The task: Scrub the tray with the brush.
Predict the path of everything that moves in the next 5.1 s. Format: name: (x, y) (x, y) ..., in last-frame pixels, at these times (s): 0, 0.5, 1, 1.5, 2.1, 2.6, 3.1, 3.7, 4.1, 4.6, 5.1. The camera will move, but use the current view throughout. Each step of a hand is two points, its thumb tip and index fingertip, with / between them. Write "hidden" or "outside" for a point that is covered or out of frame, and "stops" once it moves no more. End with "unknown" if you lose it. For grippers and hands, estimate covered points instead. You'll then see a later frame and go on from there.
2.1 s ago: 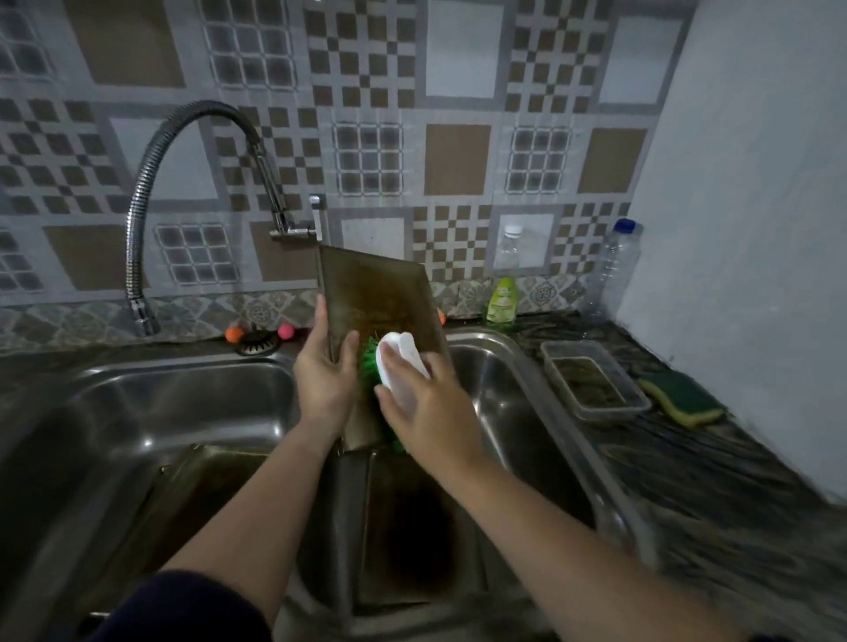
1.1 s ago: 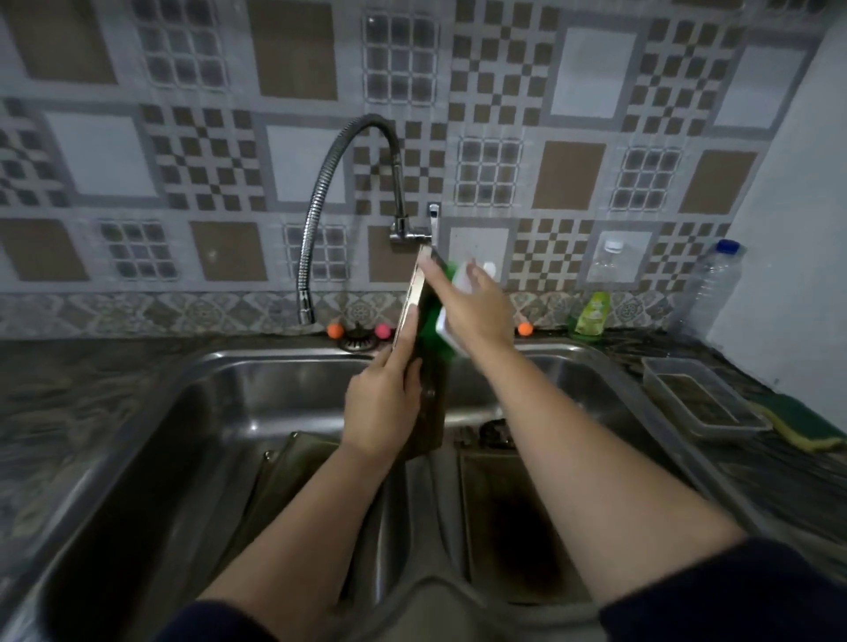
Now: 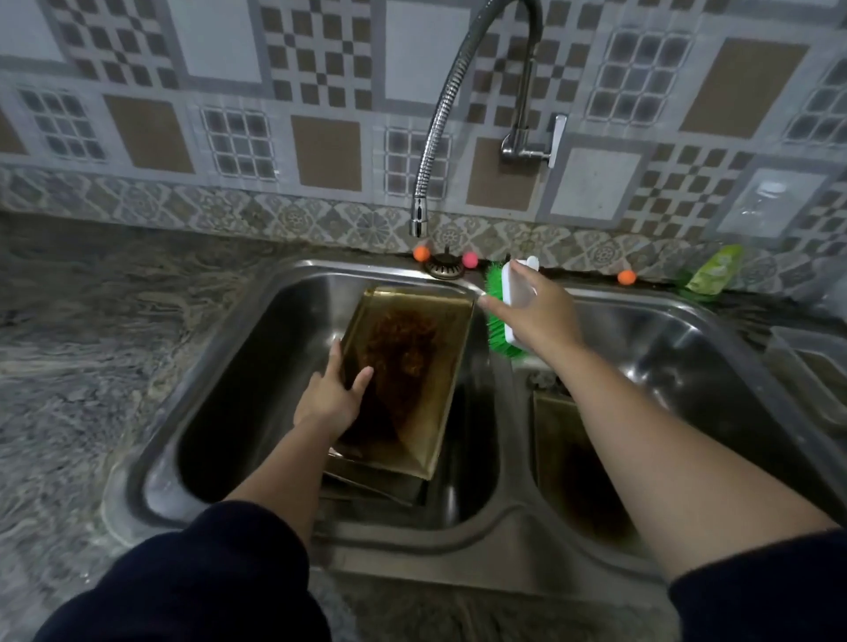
white scrub brush with green bristles: (510, 304) (526, 339) (542, 345) (672, 364) outside (821, 369) (832, 367) (673, 345) (614, 320) (644, 339) (744, 234)
stained metal baking tray: (401, 380) (387, 422) stops
stained metal baking tray: (589, 474) (589, 474) (589, 474) (589, 474) (589, 474) (616, 473) (662, 460) (695, 346) (634, 313) (622, 303) (712, 254)
left hand: (368, 365)/(334, 334) (373, 431)/(329, 378) (387, 396)/(356, 350) (582, 370)/(579, 351) (550, 445)/(538, 412) (542, 449)/(546, 407) (612, 444)/(591, 389) (626, 321)/(598, 286) (564, 293)/(550, 260) (555, 291)/(560, 242) (641, 327)/(699, 274)
right hand: (480, 292)/(511, 258) (495, 332)/(525, 291) (512, 340)/(539, 297) (640, 357)/(667, 318) (828, 337)/(844, 314) (801, 359)/(805, 343) (810, 354)/(823, 335) (658, 356)/(658, 314) (604, 336)/(600, 295) (633, 344)/(638, 305) (721, 181)/(751, 189)

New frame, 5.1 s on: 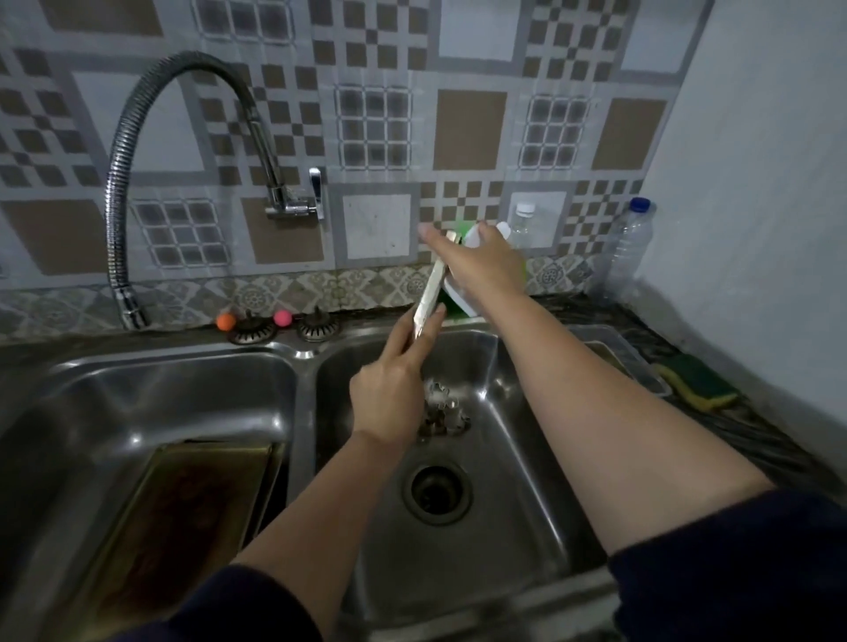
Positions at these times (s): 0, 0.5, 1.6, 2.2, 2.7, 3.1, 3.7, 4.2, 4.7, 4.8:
white scrub brush with green bristles: (470, 265) (506, 257) (458, 284) (392, 253) (356, 288) (294, 347) (303, 397) (347, 402) (543, 355) (579, 342)
stained metal baking tray: (431, 294) (449, 374) (450, 355) (369, 322) (307, 333) (224, 428) (206, 527) (204, 504) stops
left hand: (407, 369)/(435, 311) (405, 364)/(377, 339) (415, 335)/(391, 291) (344, 328)/(322, 269) (231, 340)/(226, 310) (160, 425)/(133, 393) (174, 532)/(111, 491) (171, 495)/(135, 477) (390, 394)/(385, 374) (407, 408)/(401, 392)
right hand: (423, 225)/(474, 222) (505, 274)/(512, 247) (445, 284)/(461, 242) (335, 228)/(391, 211) (308, 240)/(339, 229) (242, 315)/(287, 286) (269, 397)/(303, 344) (312, 404)/(338, 355) (516, 355)/(527, 323) (555, 341)/(566, 313)

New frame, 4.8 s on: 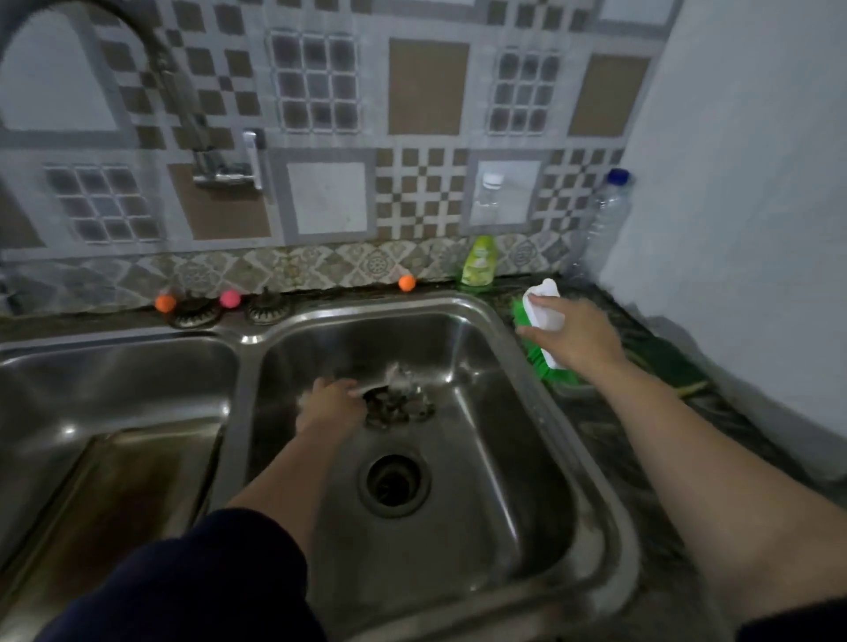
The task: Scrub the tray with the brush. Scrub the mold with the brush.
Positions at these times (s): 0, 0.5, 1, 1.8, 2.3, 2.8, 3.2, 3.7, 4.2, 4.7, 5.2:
white scrub brush with green bristles: (543, 328) (557, 344) (557, 343) (456, 364) (451, 349) (439, 346) (437, 348) (441, 375) (383, 378) (271, 331) (214, 372)
metal cookie mold: hidden (395, 406) (399, 427) (421, 382) (412, 376) (413, 362) (407, 366) (399, 367) (348, 365) (257, 363) (166, 444)
left hand: (360, 397)/(357, 380) (412, 418)/(382, 380) (420, 428)/(402, 399) (445, 397)/(417, 356) (441, 387)/(411, 360) (413, 339)/(439, 353) (400, 332)/(424, 358) (394, 334)/(417, 357) (344, 331)/(366, 346) (275, 378)/(244, 342) (173, 466)/(146, 421)
right hand: (516, 327)/(530, 296) (546, 339)/(549, 320) (546, 340)/(549, 320) (443, 371)/(439, 339) (435, 349)/(436, 319) (433, 368)/(420, 335) (433, 371)/(418, 340) (426, 380)/(413, 351) (369, 370)/(366, 338) (259, 349)/(250, 315) (198, 384)/(198, 347)

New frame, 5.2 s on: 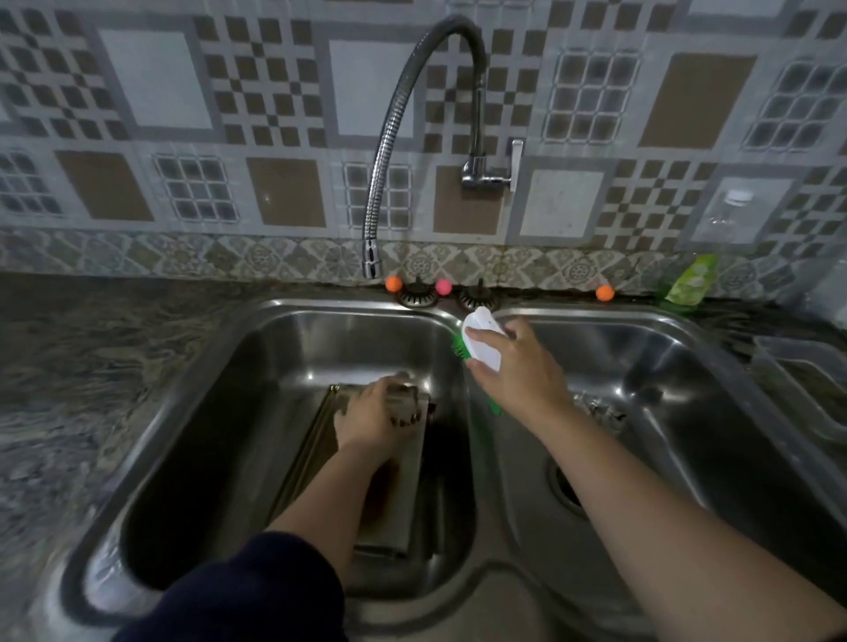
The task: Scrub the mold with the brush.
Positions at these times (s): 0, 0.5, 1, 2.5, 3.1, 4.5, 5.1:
white scrub brush with green bristles: (482, 348) (516, 374) (699, 373) (701, 367) (623, 392) (651, 384) (643, 356)
metal cookie mold: (401, 404) (376, 451) stops
angular metal cookie mold: hidden hidden (639, 445) (682, 391) (607, 388) (613, 365) (609, 375)
left hand: (420, 423)/(397, 380) (403, 417)/(383, 387) (581, 378)/(560, 348) (659, 382)/(657, 375) (581, 350)/(602, 367) (605, 397)/(616, 365) (601, 391)/(601, 368)
right hand: (470, 356)/(467, 325) (506, 377)/(504, 347) (686, 370)/(683, 340) (697, 367)/(680, 339) (607, 383)/(596, 356) (641, 377)/(634, 343) (632, 351)/(626, 324)

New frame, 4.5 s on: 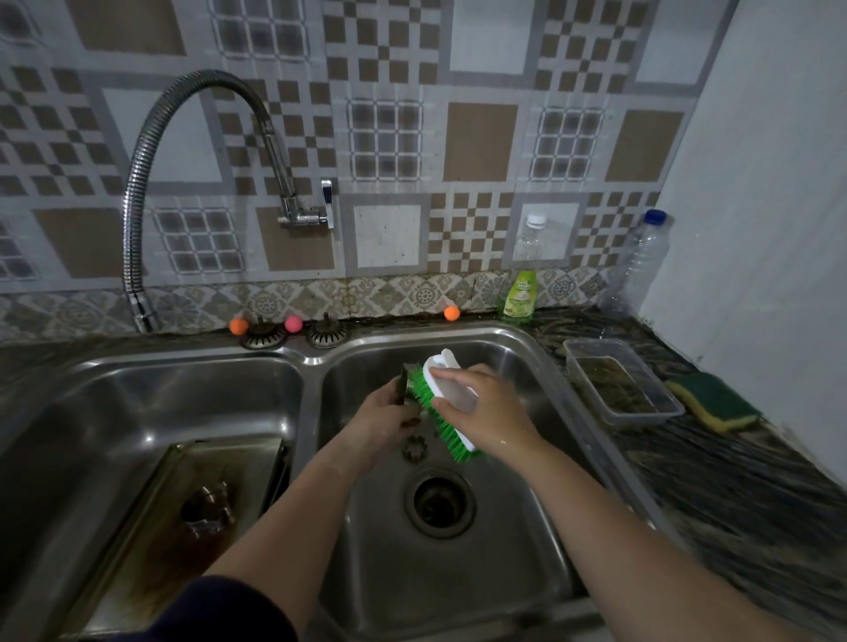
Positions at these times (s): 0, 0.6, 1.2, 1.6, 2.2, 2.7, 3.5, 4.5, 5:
white scrub brush with green bristles: (446, 401) (443, 375) (376, 412) (323, 416) (344, 430) (479, 396) (598, 373) (575, 349) (425, 406)
angular metal cookie mold: (410, 388) (413, 397) (333, 391) (209, 447) (206, 497) (191, 513) stops
rounded metal cookie mold: (432, 428) (432, 428) (432, 428) (432, 428) (432, 428) (432, 428) (457, 416) (470, 412) (395, 422)
left hand: (420, 417)/(430, 385) (418, 412)/(420, 389) (335, 407)/(337, 372) (201, 460)/(211, 427) (196, 504)/(199, 471) (346, 400)/(352, 378) (481, 442)/(465, 410) (498, 430)/(476, 406) (413, 440)/(392, 419)
right hand: (435, 396)/(431, 364) (430, 372)/(429, 346) (364, 416)/(361, 393) (307, 409)/(311, 382) (328, 424)/(332, 396) (461, 385)/(464, 360) (593, 370)/(589, 351) (563, 354)/(561, 313) (415, 418)/(423, 366)

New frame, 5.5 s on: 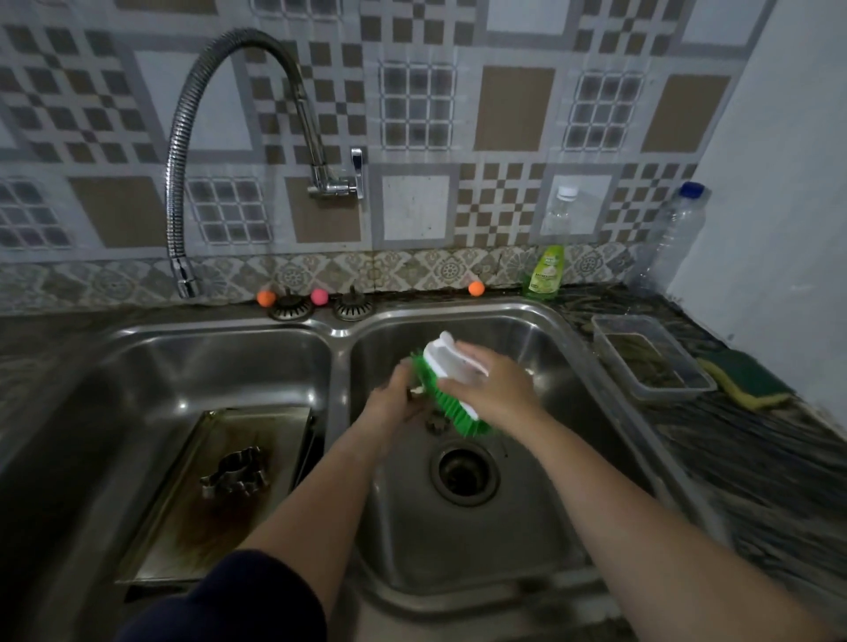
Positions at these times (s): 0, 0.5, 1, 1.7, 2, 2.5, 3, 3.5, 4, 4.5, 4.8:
white scrub brush with green bristles: (450, 380) (472, 379) (458, 377) (386, 357) (355, 369) (390, 391) (561, 349) (631, 344) (626, 345) (569, 325) (496, 357)
rounded metal cookie mold: (416, 387) (433, 369) (408, 369) (308, 384) (249, 446) (246, 464) (244, 482) stops
small flower-shaped metal cookie mold: (437, 424) (437, 424) (437, 424) (437, 424) (437, 424) (437, 424) (437, 424) (437, 424) (447, 416) (489, 355) (470, 377)
left hand: (412, 362)/(430, 379) (430, 348)/(452, 365) (404, 345)/(420, 368) (328, 391)/(299, 367) (263, 458)/(252, 431) (271, 449)/(265, 417) (417, 380)/(413, 358) (459, 416)/(448, 391) (453, 416)/(453, 416) (498, 358)/(483, 337) (471, 369)/(477, 364)
right hand: (437, 380)/(454, 339) (463, 387)/(471, 335) (447, 377)/(462, 332) (370, 360)/(398, 316) (340, 376)/(367, 327) (378, 401)/(398, 353) (547, 348)/(563, 314) (621, 338)/(635, 315) (617, 346)/(633, 317) (562, 337)/(572, 294) (486, 366)/(496, 326)

